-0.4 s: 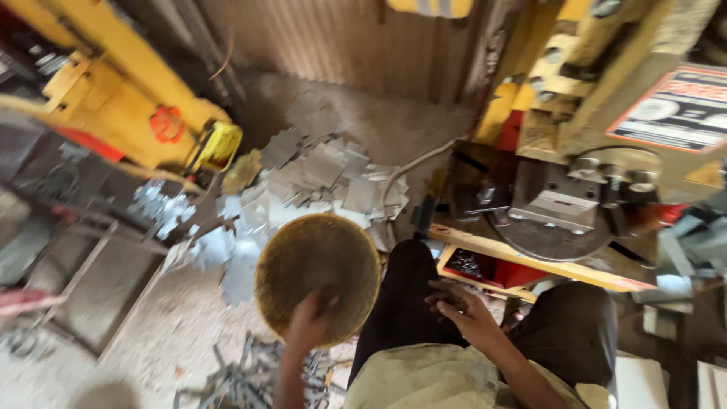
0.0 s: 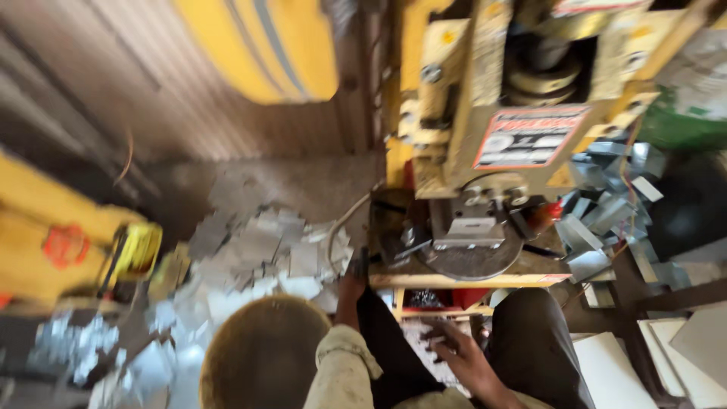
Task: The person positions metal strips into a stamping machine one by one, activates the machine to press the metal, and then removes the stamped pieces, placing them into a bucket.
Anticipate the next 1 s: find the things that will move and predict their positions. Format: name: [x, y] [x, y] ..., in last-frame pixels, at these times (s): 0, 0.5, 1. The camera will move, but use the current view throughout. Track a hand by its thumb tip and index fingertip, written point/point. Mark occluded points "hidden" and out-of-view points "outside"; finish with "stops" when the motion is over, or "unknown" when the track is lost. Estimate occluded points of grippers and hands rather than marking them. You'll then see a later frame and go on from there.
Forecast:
left hand: [365, 270]/[360, 267] [358, 269]/[357, 267] [349, 262]/[355, 272]
right hand: [434, 348]/[430, 320] [444, 355]/[438, 336] [441, 357]/[436, 338]

